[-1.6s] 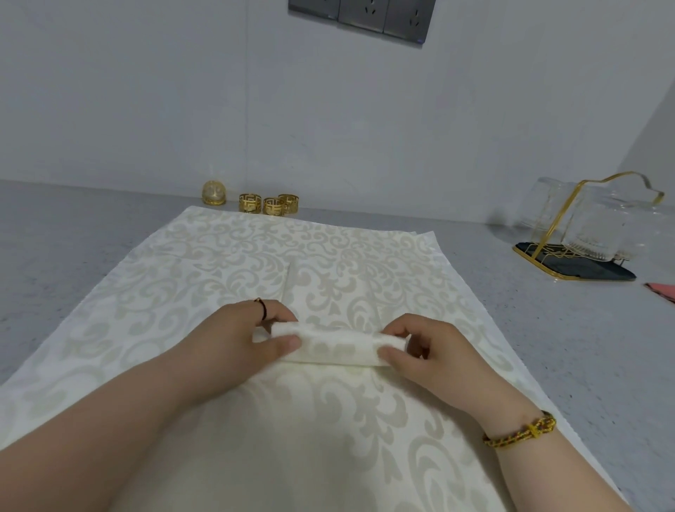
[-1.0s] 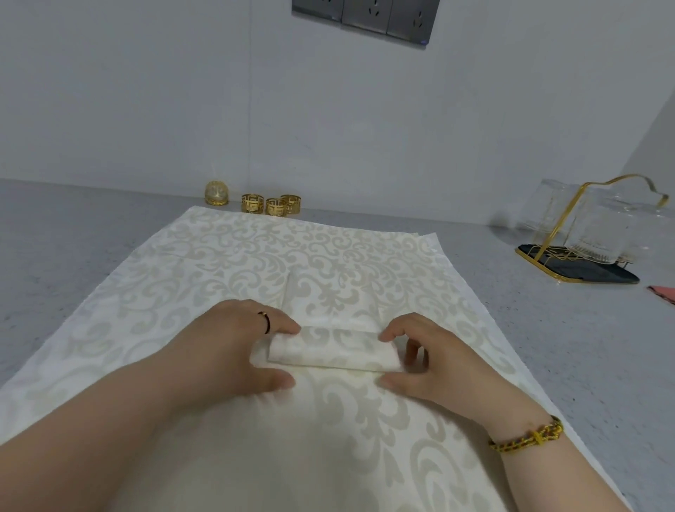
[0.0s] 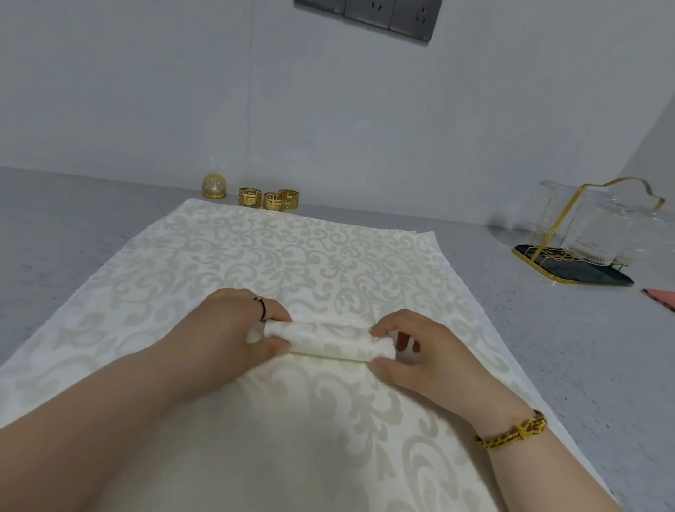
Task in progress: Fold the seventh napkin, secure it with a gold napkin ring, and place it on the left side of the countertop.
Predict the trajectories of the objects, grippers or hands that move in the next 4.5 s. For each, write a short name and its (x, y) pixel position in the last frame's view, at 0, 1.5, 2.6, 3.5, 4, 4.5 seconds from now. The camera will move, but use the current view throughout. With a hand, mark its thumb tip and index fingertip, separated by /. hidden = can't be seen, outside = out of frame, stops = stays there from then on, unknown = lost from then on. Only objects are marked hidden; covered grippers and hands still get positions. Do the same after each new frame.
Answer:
cream patterned napkin: (328, 340) (341, 362) (366, 347) (179, 269) (172, 264) (164, 259)
left hand: (302, 341)/(303, 329) (329, 365)/(330, 384) (376, 356)/(368, 326) (194, 272)/(192, 252) unknown
right hand: (364, 357)/(366, 338) (349, 370)/(357, 360) (358, 344)/(372, 339) (316, 274)/(312, 277) (278, 200)/(277, 188) (275, 192)/(273, 197)

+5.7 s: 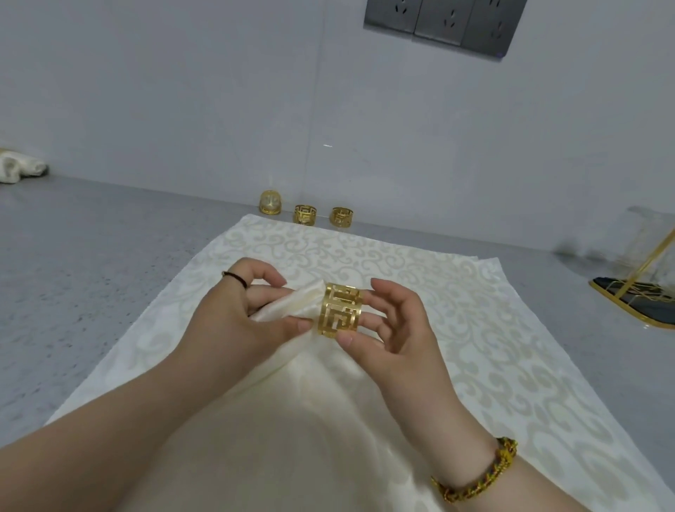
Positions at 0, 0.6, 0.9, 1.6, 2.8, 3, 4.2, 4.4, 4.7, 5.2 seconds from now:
cream patterned napkin: (287, 309) (302, 335) (296, 339) (315, 346) (289, 351) (286, 356) outside outside outside outside
gold napkin ring: (340, 310) (330, 337) (321, 340) (318, 353) (313, 356) (311, 355) outside outside outside outside
left hand: (309, 319)/(288, 288) (324, 341)/(305, 329) (322, 363)/(325, 302) (343, 366)/(341, 311) (295, 376)/(296, 341) (313, 386)/(330, 298) outside outside outside outside
right hand: (324, 334)/(364, 281) (330, 364)/(329, 310) (317, 362)/(338, 312) (328, 334)/(334, 339) (332, 363)/(322, 315) (325, 364)/(320, 315) outside outside outside outside

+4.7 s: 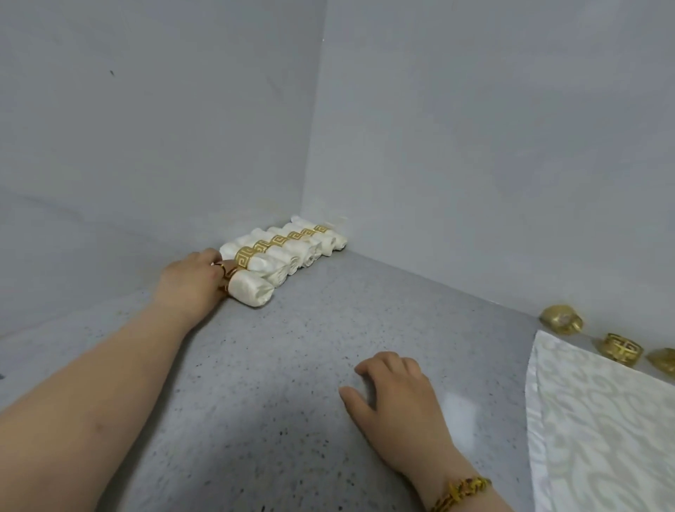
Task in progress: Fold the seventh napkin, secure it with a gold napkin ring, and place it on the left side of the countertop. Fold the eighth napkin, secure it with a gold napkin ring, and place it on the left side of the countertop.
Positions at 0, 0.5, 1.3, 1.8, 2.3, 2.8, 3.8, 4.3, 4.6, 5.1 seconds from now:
cream patterned napkin: (610, 438) (610, 438) (610, 438) (610, 438) hidden hidden outside outside outside outside
left hand: (231, 275)/(229, 256) (226, 265)/(231, 242) (368, 428)/(375, 407) unknown
right hand: (350, 391)/(344, 353) (353, 390)/(342, 351) (425, 447)/(415, 415) unknown

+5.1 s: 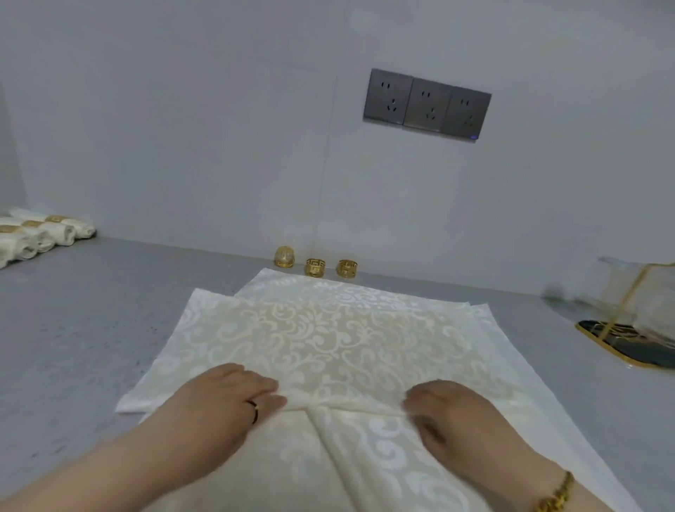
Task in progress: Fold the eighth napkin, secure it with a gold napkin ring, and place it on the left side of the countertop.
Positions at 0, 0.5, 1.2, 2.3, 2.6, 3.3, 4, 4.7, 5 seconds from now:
cream patterned napkin: (332, 354) (335, 361) (324, 381) (320, 396) (319, 395) (329, 389) (420, 348) (411, 401) (409, 392)
left hand: (249, 418)/(274, 418) (202, 444)/(219, 452) (225, 330)/(223, 334) (242, 335)/(246, 317) (238, 341)/(222, 349) (239, 337)/(236, 335) (376, 367)/(397, 355) (383, 427)/(425, 442) (415, 474)/(460, 467)
right hand: (417, 435)/(403, 433) (491, 471)/(462, 476) (452, 366)/(438, 372) (353, 402)/(332, 355) (333, 414)/(323, 365) (493, 491)/(484, 469) (510, 247)/(487, 231) (464, 370)/(462, 344) outside/(464, 476)

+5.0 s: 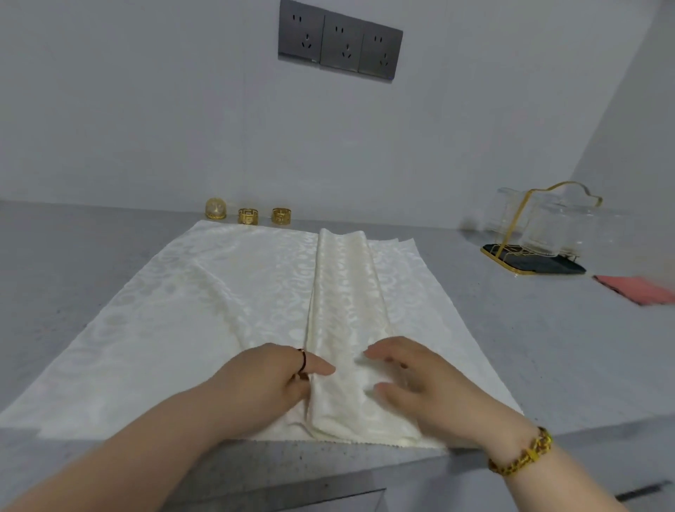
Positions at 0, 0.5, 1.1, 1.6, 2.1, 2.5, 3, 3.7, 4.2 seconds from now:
left hand: (317, 355)/(352, 345) (322, 361)/(296, 393) (324, 362)/(281, 375) (329, 360)/(303, 363) (328, 373)/(320, 395) (319, 340)/(329, 349) (324, 341)/(320, 357) (328, 341)/(335, 335) (323, 356)/(323, 354)
right hand: (365, 383)/(355, 351) (371, 432)/(366, 392) (395, 373)/(445, 407) (389, 359)/(402, 372) (390, 407)/(381, 390) (396, 360)/(389, 360) (382, 353)/(391, 355) (397, 348)/(388, 343) (386, 347)/(390, 348)

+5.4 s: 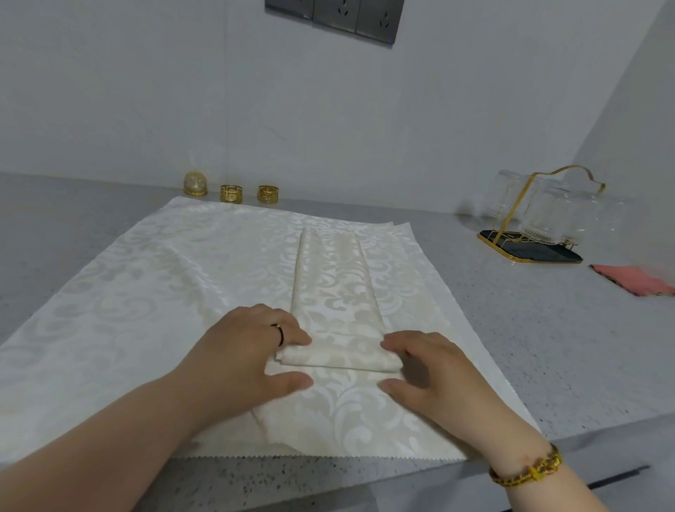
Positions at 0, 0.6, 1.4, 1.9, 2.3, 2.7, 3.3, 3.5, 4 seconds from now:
cream patterned napkin: (335, 315) (334, 322) (333, 323) (327, 328) (328, 322) (316, 332) (315, 326) (309, 333) (307, 324)
left hand: (322, 373)/(316, 347) (298, 323)/(299, 320) (300, 321)/(304, 313) (305, 329)/(301, 317) (305, 333)/(315, 306) (286, 322)/(280, 323) (300, 344)/(308, 302) (286, 356)/(292, 313) (288, 326)/(287, 271)
right hand: (375, 369)/(370, 332) (380, 338)/(385, 333) (375, 340)/(368, 337) (364, 338)/(377, 341) (368, 354)/(360, 328) (360, 319)/(372, 330) (358, 351)/(349, 318) (355, 357)/(341, 330) (344, 302)/(350, 302)

